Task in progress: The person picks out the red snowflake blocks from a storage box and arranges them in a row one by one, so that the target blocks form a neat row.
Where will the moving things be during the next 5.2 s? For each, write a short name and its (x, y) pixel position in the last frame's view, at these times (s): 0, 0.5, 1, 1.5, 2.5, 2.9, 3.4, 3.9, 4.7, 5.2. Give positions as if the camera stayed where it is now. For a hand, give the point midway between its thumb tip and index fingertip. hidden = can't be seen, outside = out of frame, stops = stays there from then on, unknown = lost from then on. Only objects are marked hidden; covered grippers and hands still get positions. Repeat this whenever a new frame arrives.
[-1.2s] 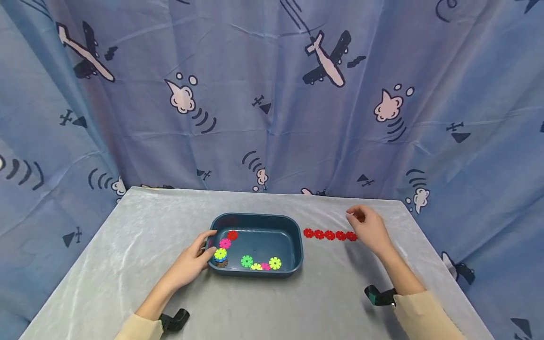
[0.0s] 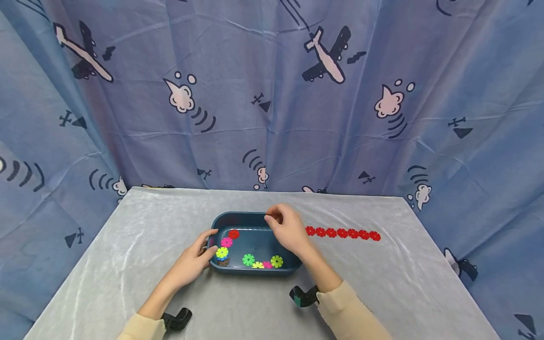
red snowflake block: (234, 234) (234, 234) (234, 234) (234, 234) (236, 241) (235, 241) (240, 240) (251, 232) (283, 223) (313, 220)
right hand: (275, 216) (254, 219) (243, 228) (242, 234) (245, 239) (245, 239) (249, 238) (260, 231) (293, 222) (323, 219)

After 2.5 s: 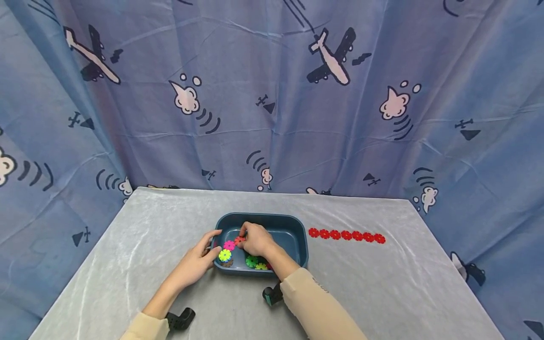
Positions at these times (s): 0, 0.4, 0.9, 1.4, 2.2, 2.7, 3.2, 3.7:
red snowflake block: (240, 242) (239, 242) (244, 241) (254, 233) (287, 225) (317, 222) (346, 223) (374, 228)
right hand: (248, 240) (248, 240) (252, 239) (263, 232) (296, 224) (327, 221) (357, 220) (385, 225)

